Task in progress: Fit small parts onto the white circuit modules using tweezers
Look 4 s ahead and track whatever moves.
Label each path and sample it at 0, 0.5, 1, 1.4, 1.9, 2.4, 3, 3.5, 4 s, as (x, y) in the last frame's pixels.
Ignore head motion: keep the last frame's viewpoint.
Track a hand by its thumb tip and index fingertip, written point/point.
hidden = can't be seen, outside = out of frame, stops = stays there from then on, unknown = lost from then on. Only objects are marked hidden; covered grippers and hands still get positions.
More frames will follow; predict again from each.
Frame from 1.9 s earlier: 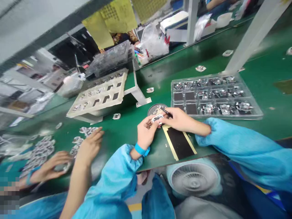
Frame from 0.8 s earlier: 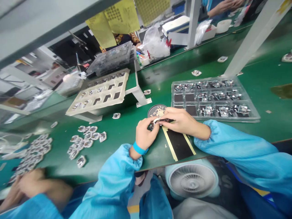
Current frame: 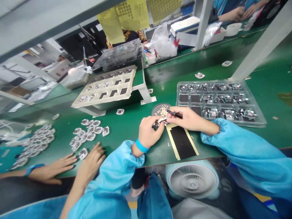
black tweezers: (174, 114) (171, 117) (168, 115) (169, 107) (194, 96) (176, 112) (176, 114) (179, 111) (177, 113)
white circuit module: (159, 122) (157, 122) (157, 122) (143, 111) hidden hidden hidden (124, 102) (124, 102)
white circuit module: hidden hidden hidden hidden hidden (133, 98) (167, 135) stops
yellow sheet of black stickers: (182, 142) (182, 142) (182, 142) (182, 142) (182, 142) (182, 142) (182, 142) (176, 144) (175, 145)
left hand: (163, 122)/(164, 120) (162, 121)/(163, 119) (164, 121)/(163, 119) (144, 111)/(145, 111) (136, 95)/(133, 95) (140, 98)/(134, 95) (167, 143)/(169, 130) stops
right hand: (166, 120)/(169, 120) (166, 121)/(164, 117) (167, 120)/(164, 117) (169, 110)/(169, 109) (189, 91)/(184, 101) (171, 119)/(172, 117) stops

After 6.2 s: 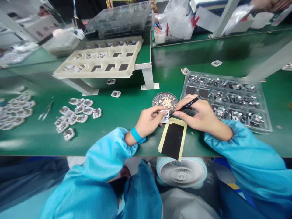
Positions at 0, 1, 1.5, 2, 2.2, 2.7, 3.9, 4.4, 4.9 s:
black tweezers: (186, 106) (190, 98) (200, 94) (198, 106) (199, 105) (225, 83) (195, 91) (188, 96) (190, 96)
white circuit module: (165, 116) outside (163, 68) (168, 103) (166, 102) (168, 104) (173, 105) (172, 114) (172, 112)
small dark circuit board: hidden hidden hidden hidden hidden hidden (188, 94) (178, 101) (175, 101)
right hand: (175, 114)/(176, 111) (185, 100)/(182, 99) (204, 81)/(192, 94) (201, 84)/(192, 103) (202, 84)/(192, 103) (217, 84)/(220, 88) (183, 98)/(185, 100) (177, 106)/(175, 100) (179, 101)/(177, 99)

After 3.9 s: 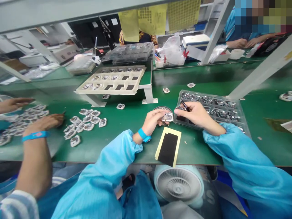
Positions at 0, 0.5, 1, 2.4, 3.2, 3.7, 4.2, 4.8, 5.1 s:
black tweezers: (184, 106) (180, 110) (181, 109) (181, 110) (181, 109) (181, 109) (182, 111) stops
white circuit module: (168, 117) (167, 124) (167, 122) (169, 115) stops
small dark circuit board: (179, 108) (172, 113) (169, 113) hidden hidden hidden hidden hidden hidden
left hand: (168, 112)/(169, 112) (171, 116)/(170, 121) (169, 113)/(168, 117) (168, 115)/(170, 109) (172, 120)/(170, 110) (172, 119)/(169, 110) (172, 118)/(171, 110) (171, 120)/(169, 111) (171, 117)/(168, 113)
right hand: (175, 112)/(177, 113) (171, 118)/(170, 113) (172, 114)/(171, 112) (172, 115)/(176, 120) (171, 117)/(173, 111) (171, 116)/(172, 111) (172, 116)/(173, 112) (170, 118)/(172, 111) (170, 116)/(171, 114)

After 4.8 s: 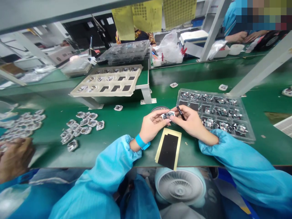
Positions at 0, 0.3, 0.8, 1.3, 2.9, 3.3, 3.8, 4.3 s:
black tweezers: (181, 113) (180, 113) (178, 111) (185, 114) (183, 111) (181, 118) (164, 120) (165, 123)
white circuit module: hidden hidden hidden hidden hidden (157, 148) (171, 151) (167, 147)
yellow sheet of black stickers: (168, 150) (168, 150) (168, 150) (168, 150) (168, 150) (168, 150) (172, 146) (167, 144)
left hand: (171, 121)/(168, 112) (170, 118)/(167, 114) (170, 117)/(167, 116) (168, 119)/(167, 118) (143, 95)/(139, 94) (159, 165)/(160, 145) (172, 158)/(175, 144) (169, 151)/(170, 137)
right hand: (169, 119)/(171, 112) (169, 118)/(171, 115) (168, 117)/(170, 115) (177, 117)/(176, 116) (179, 112)/(174, 120) (176, 121)/(178, 127) (166, 122)/(167, 121) (166, 124)/(165, 125)

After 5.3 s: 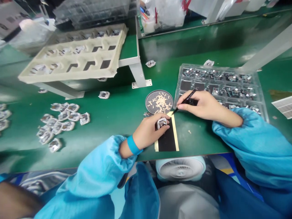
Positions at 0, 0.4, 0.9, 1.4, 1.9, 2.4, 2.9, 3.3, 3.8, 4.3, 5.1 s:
black tweezers: (184, 102) (185, 102) (201, 104) (193, 110) (193, 108) (187, 108) (234, 62) (190, 67) (195, 69) (193, 88) (182, 92)
white circuit module: (162, 123) (162, 122) (163, 121) (163, 121) (163, 120) (162, 119) (159, 113) (163, 107) (165, 111) (161, 100) (162, 98)
small dark circuit board: hidden hidden hidden hidden hidden hidden hidden (186, 72) (187, 76) (172, 98) (165, 108)
left hand: (168, 126)/(170, 118) (168, 126)/(170, 118) (169, 119)/(171, 113) (166, 119)/(168, 113) (167, 118)/(169, 112) (163, 113)/(167, 107) (165, 115)/(162, 105) (170, 104)/(166, 100) (169, 103)/(169, 104) (158, 101)/(160, 93) (163, 104)/(161, 91)
right hand: (178, 107)/(178, 105) (178, 107)/(179, 106) (188, 110)/(189, 107) (178, 117)/(178, 116) (178, 115)/(178, 114) (177, 115)/(177, 111) (223, 60)/(213, 69) (185, 74)/(192, 68) (182, 75)/(182, 73) (175, 96)/(177, 100) (170, 98)/(175, 109)

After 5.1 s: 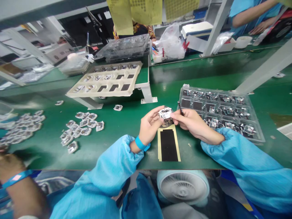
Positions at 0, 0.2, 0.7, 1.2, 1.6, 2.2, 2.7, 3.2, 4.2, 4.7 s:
black tweezers: (181, 109) (181, 109) (180, 109) (181, 110) (178, 111) (178, 112) (178, 111) (181, 113) (176, 120) (187, 106)
white circuit module: (165, 113) (165, 113) (166, 113) (166, 115) (167, 116) (167, 117) (168, 118) (168, 117) (162, 121) hidden
left hand: (166, 118)/(164, 107) (166, 119)/(164, 107) (166, 119)/(164, 108) (169, 120)/(166, 110) (169, 120)/(167, 111) (170, 118)/(171, 116) (172, 121)/(170, 116) (171, 121)/(170, 115) (162, 121)/(163, 119) unknown
right hand: (171, 113)/(175, 122) (171, 113)/(176, 121) (171, 113)/(176, 122) (170, 113)/(176, 121) (170, 119)/(171, 114) (169, 118)/(170, 117) (169, 119)/(172, 118) (169, 120)/(170, 117) (170, 122)/(169, 120) (181, 109)/(180, 114)

